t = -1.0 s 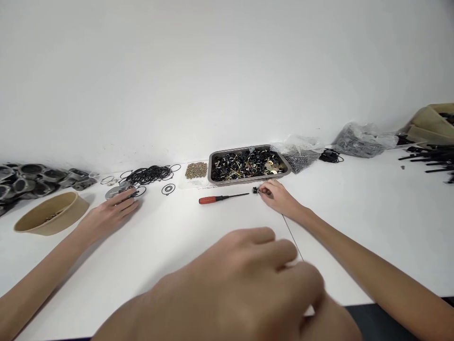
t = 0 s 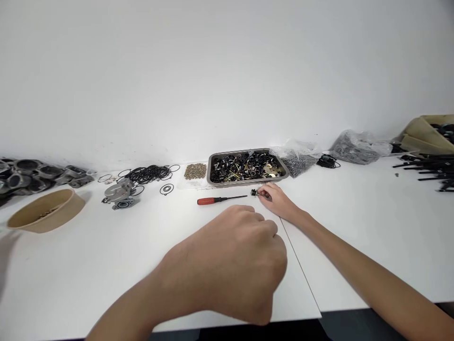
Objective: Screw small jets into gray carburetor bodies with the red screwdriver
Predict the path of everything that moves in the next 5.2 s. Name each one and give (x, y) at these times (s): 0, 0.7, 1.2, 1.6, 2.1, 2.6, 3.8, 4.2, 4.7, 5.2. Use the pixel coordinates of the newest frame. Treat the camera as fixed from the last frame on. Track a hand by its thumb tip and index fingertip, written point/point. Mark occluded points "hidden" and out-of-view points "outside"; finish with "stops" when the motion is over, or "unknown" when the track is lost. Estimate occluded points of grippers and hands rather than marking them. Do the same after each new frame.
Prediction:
gray carburetor body: (121, 194) (121, 194) (121, 194) (117, 202) (186, 180) (275, 222) (246, 226) stops
left hand: (252, 260)/(247, 275) (155, 168)/(163, 175) (135, 188)/(127, 183) (127, 188)/(117, 188) (179, 174)/(173, 170) (264, 218)/(262, 212) (235, 203)/(232, 199) (225, 197)/(214, 204) (226, 199)/(213, 210) (224, 200)/(213, 211)
right hand: (260, 194)/(258, 195) (259, 194)/(258, 196) (261, 194)/(258, 195) (260, 194)/(257, 194) (260, 196)/(258, 194) (260, 196)/(258, 195) (260, 196)/(257, 195) (258, 196)/(257, 195) (257, 172)/(256, 175) (240, 168)/(238, 171)

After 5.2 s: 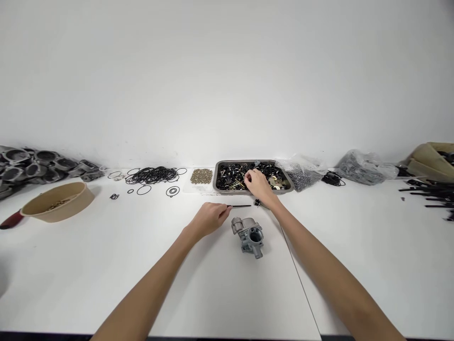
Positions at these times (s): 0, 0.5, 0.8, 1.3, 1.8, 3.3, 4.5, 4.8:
gray carburetor body: (250, 236) (250, 236) (250, 236) (250, 236) (250, 236) (249, 232) (254, 214) (254, 212)
brass shaft with black lever: (258, 203) (257, 202) (261, 201) (258, 201) (243, 207) (230, 196) (232, 201) (244, 209)
left hand: (230, 208)/(218, 218) (230, 208)/(218, 217) (230, 208)/(218, 217) (230, 205)/(226, 210) (246, 209)/(240, 203) (232, 198)/(226, 196) (235, 201)/(228, 200) (246, 212)/(243, 210)
right hand: (247, 178)/(244, 180) (257, 203)/(252, 200) (263, 205)/(262, 200) (264, 202)/(265, 206) (250, 208)/(249, 213) (247, 249)/(236, 212) (246, 220)/(249, 193) (246, 221)/(249, 193)

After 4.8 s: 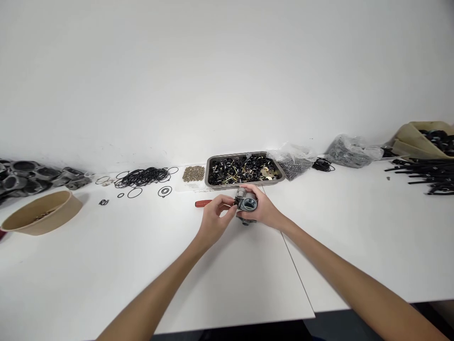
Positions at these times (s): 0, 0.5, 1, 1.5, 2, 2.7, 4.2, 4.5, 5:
red-handled screwdriver: (208, 203) (208, 203) (208, 203) (208, 203) (208, 203) (211, 202) (170, 187) stops
gray carburetor body: (246, 205) (246, 204) (245, 205) (246, 205) (246, 205) (243, 218) (242, 226) stops
brass shaft with black lever: (236, 202) (236, 203) (235, 204) (236, 204) (236, 204) (233, 220) (232, 229) stops
left hand: (237, 205)/(234, 203) (236, 207)/(234, 203) (234, 205)/(233, 202) (236, 206)/(235, 204) (237, 205)/(236, 206) (212, 197)/(213, 195) (159, 182)/(165, 182) (167, 187)/(168, 185) (162, 184)/(166, 185)
right hand: (238, 214)/(240, 186) (240, 214)/(241, 186) (240, 214)/(240, 186) (240, 214)/(240, 187) (241, 214)/(240, 186) (240, 235)/(230, 202) (276, 141)/(273, 138) (271, 162)/(268, 160) (263, 175)/(265, 174)

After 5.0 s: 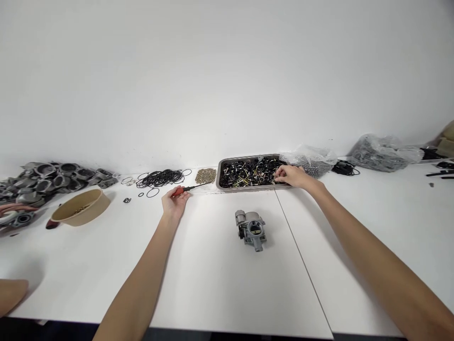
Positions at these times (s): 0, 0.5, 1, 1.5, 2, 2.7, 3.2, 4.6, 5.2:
red-handled screwdriver: (184, 189) (185, 190) (186, 189) (187, 189) (187, 190) (187, 189) (186, 189) (221, 197) (221, 195)
round brass plate: hidden (279, 176) (267, 176) (256, 215) (256, 227) stops
left hand: (176, 185)/(180, 186) (179, 186)/(181, 186) (180, 188)/(181, 186) (181, 188)/(181, 186) (181, 188)/(181, 187) (181, 188)/(182, 186) (180, 189)/(181, 186) (213, 189)/(217, 190) (213, 188)/(217, 189)
right hand: (276, 178)/(278, 176) (276, 176)/(280, 176) (266, 176)/(264, 177) (255, 215)/(257, 217) (258, 227)/(250, 226) (257, 229)/(241, 225) (255, 232)/(238, 219) (252, 208)/(251, 204) (252, 207)/(254, 208)

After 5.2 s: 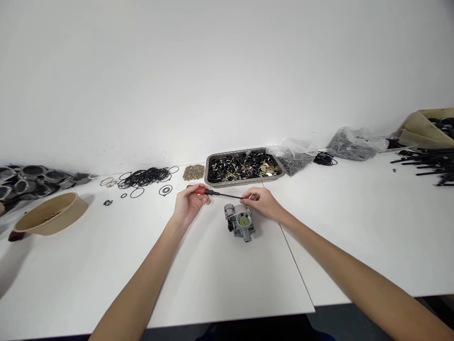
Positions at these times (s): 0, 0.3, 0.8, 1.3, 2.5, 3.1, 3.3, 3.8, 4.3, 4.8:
red-handled screwdriver: (209, 191) (209, 191) (211, 191) (209, 188) (186, 182) (187, 184) (187, 184) (194, 192) (202, 198) (204, 199)
gray carburetor body: (240, 223) (240, 223) (240, 223) (240, 223) (242, 229) (245, 234) stops
round brass plate: (244, 222) (244, 222) (244, 222) (244, 222) (247, 230) stops
left hand: (200, 185)/(204, 185) (199, 185)/(204, 186) (204, 185)/(208, 186) (200, 182)/(206, 183) (176, 178)/(180, 178) (175, 177)/(180, 179) (176, 177)/(181, 179) (185, 181)/(191, 184) (192, 187)/(198, 191) (195, 188)/(200, 192)
right hand: (240, 200)/(242, 201) (241, 200)/(242, 202) (245, 201)/(246, 203) (243, 200)/(246, 200) (245, 250)/(229, 213) (247, 252)/(229, 234) (248, 253)/(231, 236) stops

